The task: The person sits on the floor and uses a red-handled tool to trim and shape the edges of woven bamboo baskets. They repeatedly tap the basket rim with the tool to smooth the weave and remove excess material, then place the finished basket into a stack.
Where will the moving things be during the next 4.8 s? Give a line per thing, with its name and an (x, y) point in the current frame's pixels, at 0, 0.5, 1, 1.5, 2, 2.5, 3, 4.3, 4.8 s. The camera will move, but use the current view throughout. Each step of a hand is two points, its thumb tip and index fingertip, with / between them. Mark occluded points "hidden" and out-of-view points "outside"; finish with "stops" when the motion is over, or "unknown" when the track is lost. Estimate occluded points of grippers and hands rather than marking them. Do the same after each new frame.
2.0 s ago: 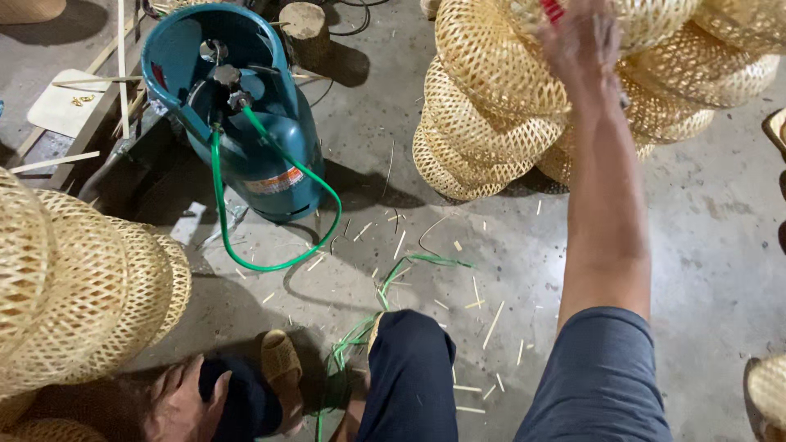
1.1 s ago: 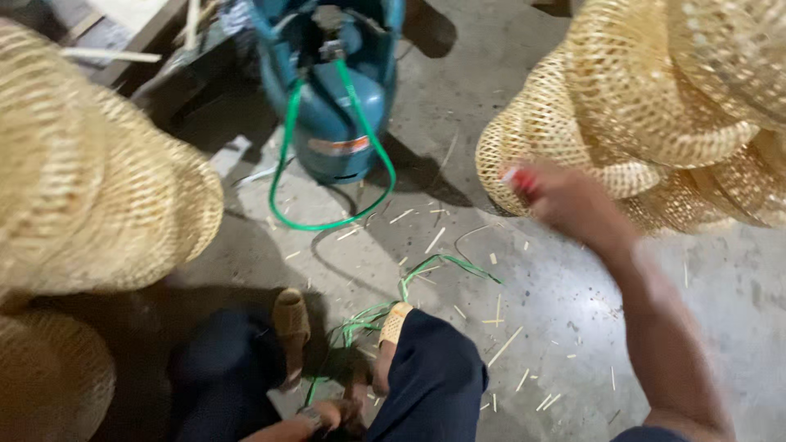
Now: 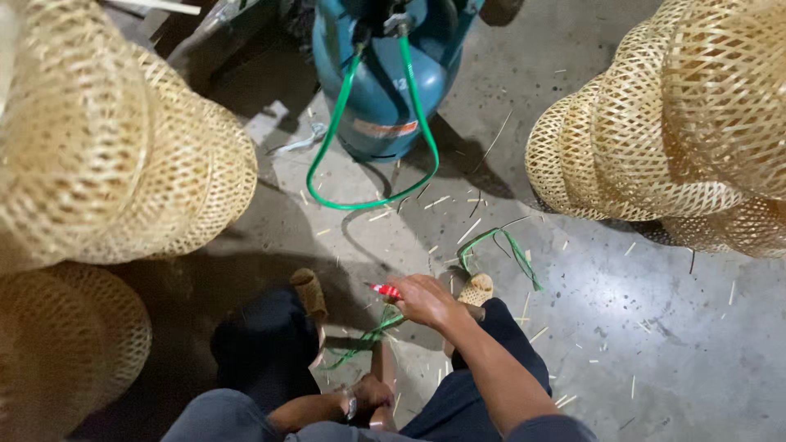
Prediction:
red-handled tool: (388, 291) (400, 274) (399, 276) (569, 198) outside hidden hidden (334, 318) (333, 355)
round woven bamboo basket: (755, 92) (755, 92) (755, 92) (755, 92) (755, 92) (698, 113) (594, 151) (203, 308) (169, 343)
left hand: (384, 414)/(396, 403) (426, 402)/(434, 385) (429, 388)/(421, 372) (264, 382)/(228, 359) (246, 376)/(213, 363) (285, 357)/(258, 352) (395, 385)/(300, 302) outside/(93, 430) (232, 412)/(113, 404)
right hand: (398, 302)/(390, 286) (408, 284)/(406, 275) (411, 282)/(408, 277) (575, 211)/(571, 212) outside unknown

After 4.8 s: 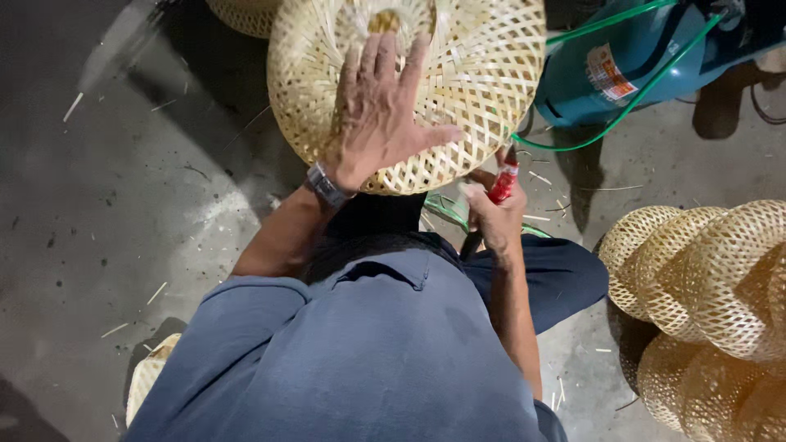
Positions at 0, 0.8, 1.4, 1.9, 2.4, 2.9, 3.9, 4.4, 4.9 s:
red-handled tool: (502, 184) (533, 207) (530, 214) (529, 212) (555, 233) (504, 148) (558, 168) (579, 175) (579, 188)
round woven bamboo basket: (405, 55) (432, 94) (437, 99) (443, 99) (448, 110) (456, 119) (456, 122) (447, 112) (461, 89)
left hand: (456, 130)/(411, 33) (462, 236)/(448, 112) (467, 234)/(454, 123) (398, 104)/(342, 34) (438, 156)/(405, 47) (459, 176)/(448, 85) (456, 180)/(448, 89) (446, 148)/(436, 79) (508, 178)/(467, 110)
right hand: (474, 183)/(500, 152) (503, 207)/(506, 198) (499, 216)/(504, 200) (500, 214)/(505, 196) (582, 226)/(561, 203) (492, 158)/(528, 124) (620, 152)/(644, 120) (565, 170)/(550, 169) (558, 179)/(560, 164)

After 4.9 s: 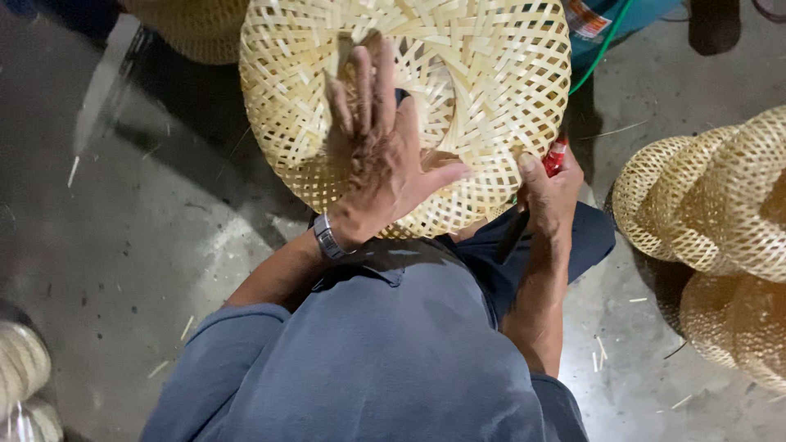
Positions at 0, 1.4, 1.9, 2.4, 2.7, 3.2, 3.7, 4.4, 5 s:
red-handled tool: (554, 157) (533, 107) (540, 101) (591, 205) (556, 188) (608, 144) (601, 148) (565, 173) hidden
round woven bamboo basket: (405, 86) (435, 2) (430, 1) outside outside (485, 21) (486, 28) (476, 43) (478, 42)
left hand: (468, 168)/(410, 109) (485, 94)/(442, 38) (497, 96)/(444, 44) (488, 82)/(426, 35) (491, 91)/(443, 30) (486, 131)/(481, 42) (481, 135)/(474, 58) (477, 129)/(468, 48) (481, 128)/(479, 40)
right hand: (526, 153)/(532, 135) (527, 107)/(602, 70) (534, 96)/(582, 62) (633, 183)/(625, 172) (569, 154)/(617, 126) (576, 150)/(653, 73) (622, 124)/(606, 134) (543, 184)/(590, 115) (538, 176)/(550, 126)

